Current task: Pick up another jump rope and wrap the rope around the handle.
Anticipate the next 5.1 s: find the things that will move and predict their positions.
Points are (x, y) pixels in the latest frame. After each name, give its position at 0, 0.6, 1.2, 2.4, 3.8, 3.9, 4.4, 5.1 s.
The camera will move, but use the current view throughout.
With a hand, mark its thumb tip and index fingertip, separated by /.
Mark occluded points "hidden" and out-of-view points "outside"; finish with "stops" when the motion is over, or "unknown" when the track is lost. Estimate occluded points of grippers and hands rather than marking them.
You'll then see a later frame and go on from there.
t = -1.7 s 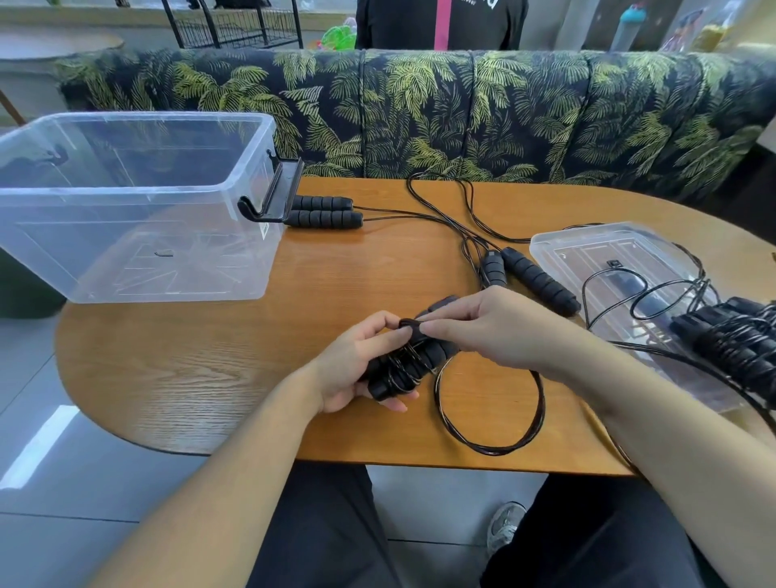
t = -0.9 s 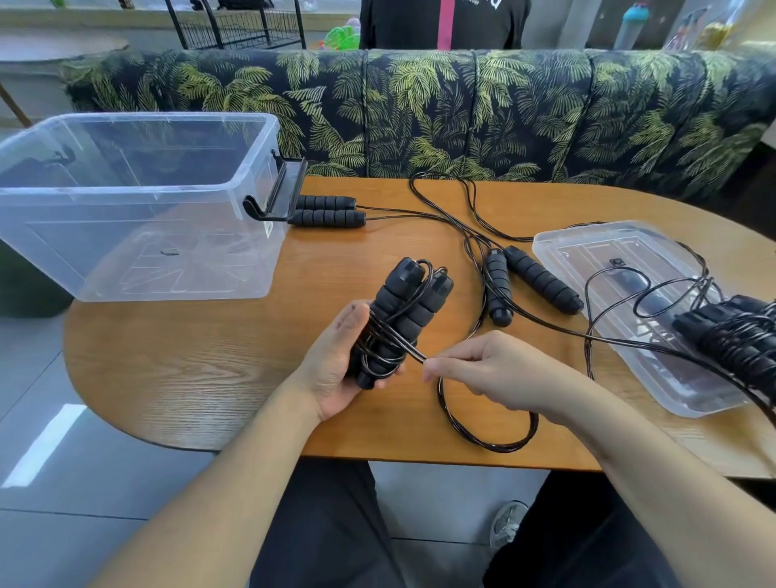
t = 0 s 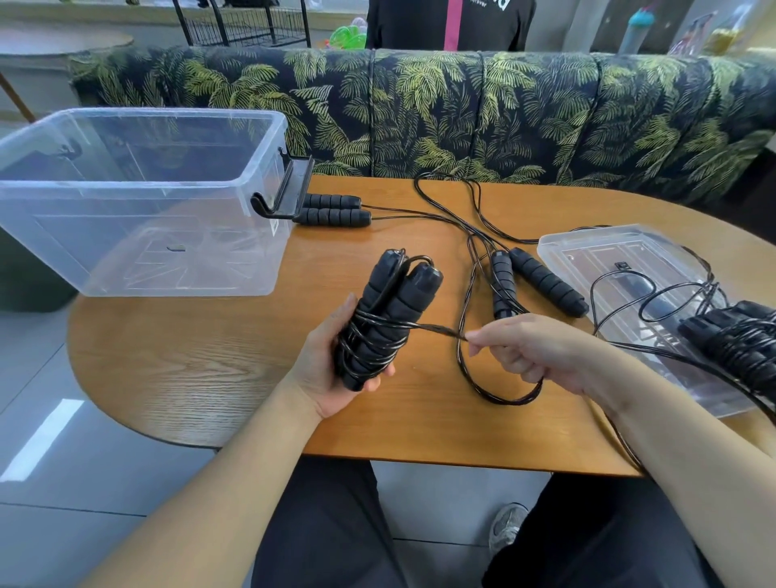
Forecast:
black jump rope with foam handles: (384, 319) (419, 355) (437, 381) (400, 339) (392, 370) (393, 376) (387, 370) (363, 343)
left hand: (360, 296)/(405, 313) (414, 328)/(433, 353) (439, 358)/(446, 367) (395, 317)/(406, 327) (405, 352)/(422, 342) (410, 357)/(424, 333) (422, 340)/(421, 337) (367, 306)/(380, 327)
right hand: (465, 337)/(470, 358) (454, 333)/(469, 344) (418, 318)/(431, 326) (449, 347)/(459, 371) (426, 318)/(443, 316) (420, 318)/(432, 313) (398, 323)/(401, 331) (406, 341)/(395, 342)

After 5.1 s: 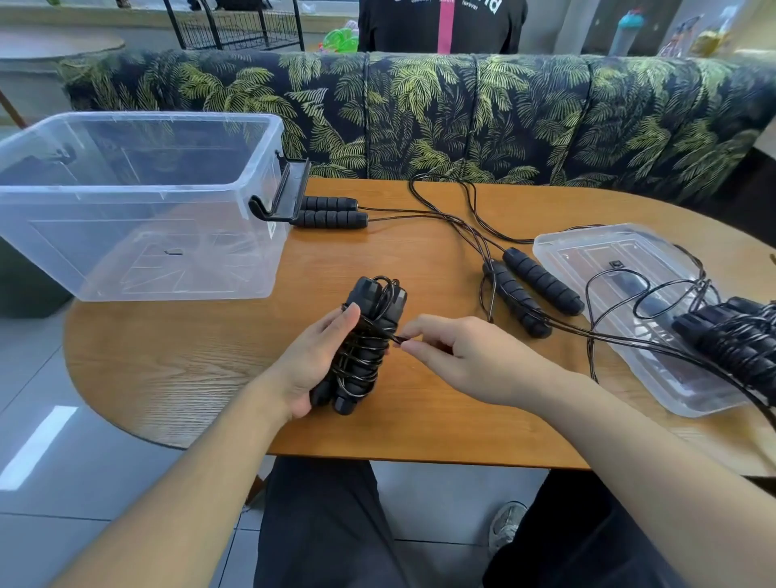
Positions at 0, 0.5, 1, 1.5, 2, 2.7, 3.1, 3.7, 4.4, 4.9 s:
black jump rope with foam handles: (363, 344) (342, 353) (340, 371) (380, 382) (372, 355) (382, 351) (395, 336) (409, 345) (404, 358) (400, 363)
left hand: (367, 308)/(379, 328) (341, 313)/(381, 340) (359, 330)/(382, 377) (427, 364)/(416, 341) (392, 327)/(394, 319) (403, 310)/(399, 319) (417, 308)/(407, 301) (440, 314)/(433, 309) (418, 313)/(421, 315) (423, 321)/(417, 324)
right hand: (406, 342)/(395, 343) (423, 339)/(412, 354) (427, 335)/(416, 339) (406, 315)/(416, 310) (419, 336)/(390, 316) (450, 328)/(438, 318) (457, 282)/(458, 332) (468, 298)/(455, 288) (462, 323)/(457, 301) (458, 329)/(447, 307)

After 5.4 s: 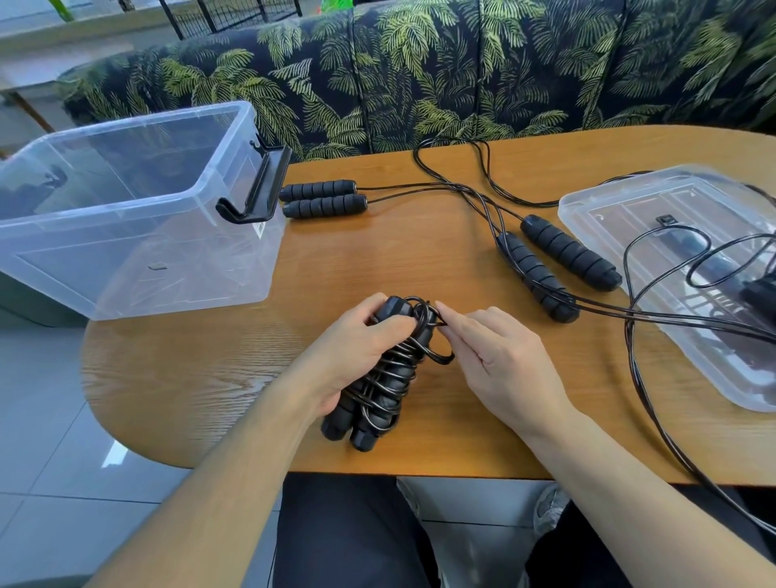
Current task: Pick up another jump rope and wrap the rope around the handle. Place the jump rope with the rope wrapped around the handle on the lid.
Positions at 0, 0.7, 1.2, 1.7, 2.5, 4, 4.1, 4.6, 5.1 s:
black jump rope with foam handles: (382, 372) (380, 373) (400, 356) (411, 372) (412, 358) outside outside outside outside
left hand: (417, 322)/(413, 321) (434, 319)/(408, 331) (446, 310)/(423, 310) (459, 321)/(448, 326) (489, 313)/(438, 306) outside outside (717, 235)/(726, 239) (541, 242)/(529, 239)
right hand: (448, 327)/(443, 296) (442, 338)/(445, 316) (452, 319)/(449, 315) (474, 327)/(473, 329) (483, 277)/(476, 278) outside outside outside (631, 248)/(610, 227)

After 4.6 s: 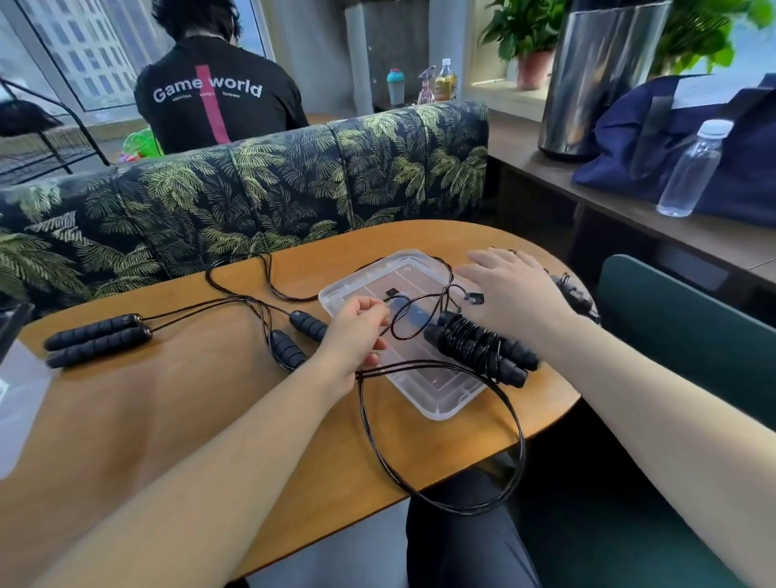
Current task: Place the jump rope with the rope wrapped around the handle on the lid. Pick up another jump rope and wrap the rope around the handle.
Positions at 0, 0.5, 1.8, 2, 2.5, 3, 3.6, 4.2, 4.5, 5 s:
black jump rope with foam handles: (299, 339) (299, 339) (238, 341) (226, 364) (165, 419) (131, 485) (133, 486) (138, 430) (85, 417) (91, 425)
left hand: (379, 308)/(386, 309) (281, 338)/(273, 337) (189, 327)/(181, 329) (176, 340)/(198, 349) (147, 378)/(193, 366) (135, 446)/(178, 431) (151, 461)/(184, 441) (124, 424)/(165, 417) (104, 395)/(123, 398) (137, 428)/(144, 414)
right hand: (459, 296)/(451, 261) (335, 328)/(327, 315) (206, 346)/(238, 319) (191, 371)/(224, 338) (109, 430)/(174, 328) (193, 410)/(137, 363) (197, 414)/(196, 405) (202, 341)/(229, 363) (186, 371)/(197, 376) (154, 473)/(133, 460)

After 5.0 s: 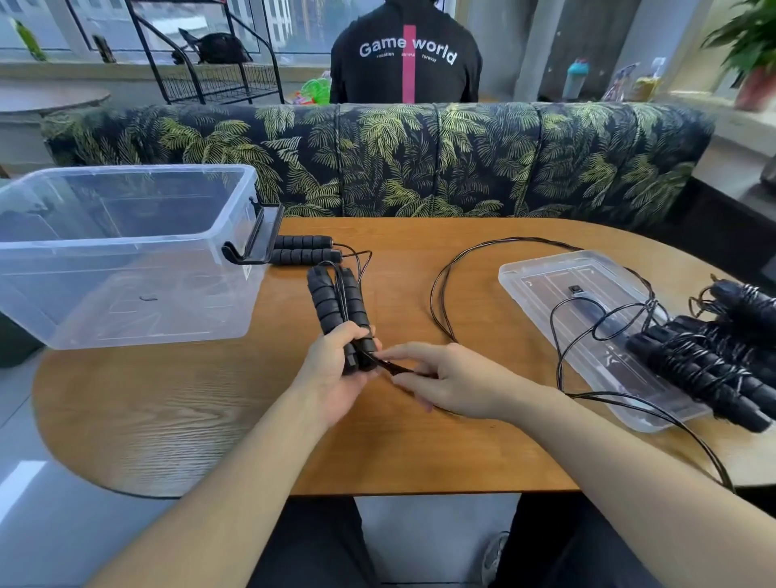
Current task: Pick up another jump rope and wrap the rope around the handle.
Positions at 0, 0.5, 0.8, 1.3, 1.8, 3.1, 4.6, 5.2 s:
black jump rope with foam handles: (343, 319) (373, 340) (389, 362) (381, 384) (346, 349) (342, 353) (283, 333) (273, 370)
left hand: (370, 334)/(371, 325) (374, 371)/(395, 356) (378, 400)/(404, 389) (378, 409)/(382, 397) (356, 365)/(362, 358) (318, 360)/(354, 357) (262, 319)/(305, 328) (250, 362)/(300, 365)
right hand: (397, 376)/(377, 359) (418, 366)/(438, 374) (424, 337)/(424, 336) (354, 336)/(388, 327) (356, 345)/(337, 338) (389, 342)/(391, 346) (330, 348)/(336, 354) (334, 344)/(346, 347)

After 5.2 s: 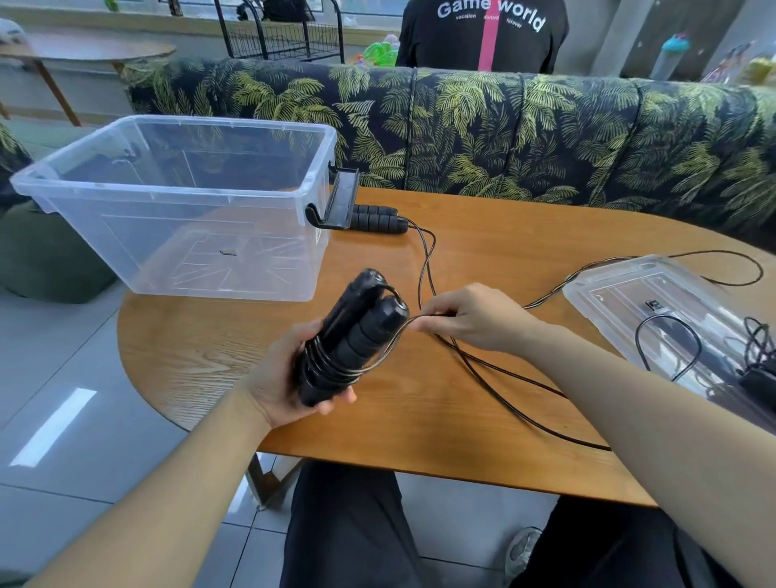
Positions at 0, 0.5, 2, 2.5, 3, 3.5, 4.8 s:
black jump rope with foam handles: (349, 338) (388, 377) (349, 344) (402, 376) (366, 349) (346, 338) (391, 397)
left hand: (336, 328)/(376, 337) (385, 364)/(403, 350) (340, 321)/(380, 345) (406, 355)/(417, 362) (361, 323)/(394, 331) (334, 314)/(381, 322) (413, 369)/(426, 369)
right hand: (411, 320)/(416, 324) (377, 319)/(397, 311) (413, 323)/(438, 330) (401, 310)/(405, 306) (390, 331)/(366, 314) (419, 333)/(406, 351) (406, 334)/(413, 337)

